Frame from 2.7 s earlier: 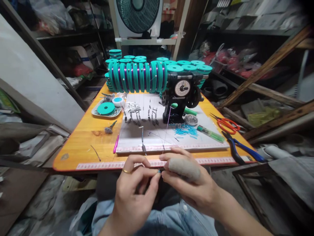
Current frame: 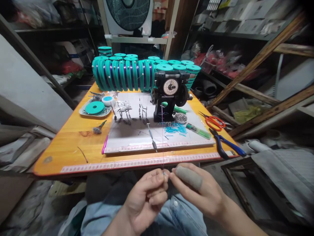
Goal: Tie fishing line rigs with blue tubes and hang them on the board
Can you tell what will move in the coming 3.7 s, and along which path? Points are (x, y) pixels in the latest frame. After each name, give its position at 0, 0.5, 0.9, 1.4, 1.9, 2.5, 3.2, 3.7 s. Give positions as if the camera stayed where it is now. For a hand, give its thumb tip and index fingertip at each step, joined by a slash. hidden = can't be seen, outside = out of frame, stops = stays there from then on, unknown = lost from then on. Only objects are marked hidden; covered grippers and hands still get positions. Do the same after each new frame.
fishing line rig with blue tube and swivel: (164, 172) (164, 173) (165, 176) (147, 168) (145, 168) (146, 169) (150, 174) (150, 170)
left hand: (166, 176)/(163, 180) (165, 174)/(162, 182) (158, 180)/(165, 184) (147, 178)/(155, 179) (146, 170)/(141, 180) (143, 171)/(148, 177) (151, 171)/(146, 184) (149, 171)/(144, 183)
right hand: (175, 181)/(168, 183) (178, 179)/(172, 182) (182, 190)/(170, 185) (159, 168)/(149, 175) (155, 164)/(141, 161) (152, 167)/(146, 173) (151, 183)/(153, 176) (155, 170)/(146, 173)

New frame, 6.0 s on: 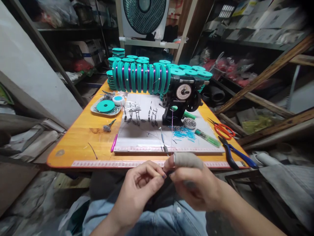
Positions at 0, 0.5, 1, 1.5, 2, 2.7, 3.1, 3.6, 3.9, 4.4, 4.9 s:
fishing line rig with blue tube and swivel: (167, 175) (164, 172) (165, 178) (165, 172) (165, 178) (166, 179) (166, 178) (166, 178) (166, 179) (157, 172) (153, 170)
left hand: (164, 177)/(161, 188) (159, 183)/(171, 184) (166, 176)/(161, 189) (159, 179)/(167, 185) (163, 178)/(163, 188) (163, 182)/(166, 184) (165, 180)/(167, 185) (165, 176)/(168, 183) (163, 180)/(167, 184) (150, 179)/(158, 181) (146, 176)/(153, 176)
right hand: (173, 175)/(168, 178) (164, 161)/(159, 167) (167, 187)/(167, 186) (168, 160)/(163, 161) (169, 182)/(164, 184) (180, 188)/(173, 188) (180, 188)/(173, 189) (180, 189)/(172, 190) (180, 189)/(172, 189) (164, 170)/(153, 172) (160, 170)/(151, 162)

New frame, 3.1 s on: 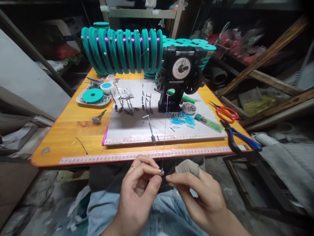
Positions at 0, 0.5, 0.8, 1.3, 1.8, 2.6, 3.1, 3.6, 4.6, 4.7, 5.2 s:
fishing line rig with blue tube and swivel: (162, 171) (162, 171) (162, 171) (150, 166) (145, 164) (149, 156) (150, 161) (150, 157) (150, 159) (150, 158) (151, 154)
left hand: (160, 173)/(163, 179) (160, 169)/(164, 177) (159, 173)/(162, 178) (143, 174)/(151, 176) (138, 171)/(145, 171) (125, 149)/(130, 150) (149, 151)/(149, 152) (150, 159)/(154, 158) (146, 161)/(152, 161) (145, 161)/(151, 160) (150, 159)/(154, 154)
right hand: (178, 181)/(169, 182) (177, 182)/(168, 184) (177, 181)/(168, 183) (157, 164)/(144, 168) (154, 164)/(143, 156) (157, 159)/(151, 157) (158, 162)/(154, 161) (158, 159)/(153, 157) (158, 159)/(154, 158) (158, 160)/(154, 158) (156, 160)/(150, 155)

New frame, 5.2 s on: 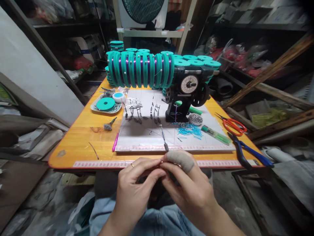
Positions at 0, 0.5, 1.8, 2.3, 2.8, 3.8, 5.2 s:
fishing line rig with blue tube and swivel: (161, 163) (163, 165) (163, 171) (162, 182) (135, 200) (129, 178) (132, 182)
left hand: (160, 169)/(164, 163) (140, 166)/(145, 168) (149, 177)/(160, 175) (155, 179)/(160, 182) (135, 181)/(135, 183) (108, 187)/(105, 193) (134, 189)/(137, 168)
right hand: (166, 170)/(161, 165) (172, 168)/(167, 165) (168, 172)/(166, 172) (168, 181)/(164, 183) (148, 197)/(139, 200) (138, 178)/(133, 179) (143, 185)/(135, 182)

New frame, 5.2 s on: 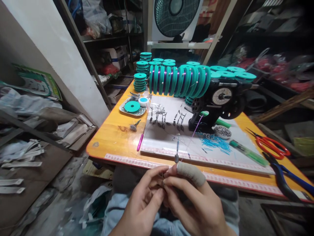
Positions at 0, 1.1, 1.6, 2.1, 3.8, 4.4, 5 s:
blue and black handled pliers: (286, 176) hidden hidden (239, 216) hidden hidden (276, 169)
fishing line rig with blue tube and swivel: (163, 182) hidden hidden hidden (162, 186) (156, 176) (168, 182)
right hand: (172, 187)/(167, 182) (191, 168)/(189, 174) unknown

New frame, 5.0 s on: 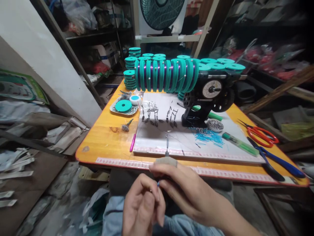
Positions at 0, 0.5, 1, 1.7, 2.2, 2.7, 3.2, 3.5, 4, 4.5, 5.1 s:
fishing line rig with blue tube and swivel: (158, 184) (158, 171) (160, 174) (158, 179) (163, 177) (161, 176) (160, 177) (157, 180) (157, 178) stops
left hand: (150, 187)/(157, 199) (161, 169)/(156, 177) (163, 170)/(158, 178) (159, 177)/(159, 183) (158, 185)/(165, 179) (164, 175)/(160, 183) (158, 181)/(158, 181) (157, 181)/(156, 184) (155, 183)/(158, 179) (155, 176)/(157, 181) (160, 175)/(156, 186)
right hand: (163, 187)/(150, 173) (168, 171)/(162, 169) (166, 181)/(163, 175) (166, 182)/(161, 179) (168, 171)/(162, 173) (162, 172)/(161, 175) (165, 185)/(162, 179) (165, 181)/(160, 170) (165, 178)/(158, 177) (164, 176)/(158, 178) (175, 178)/(175, 166)

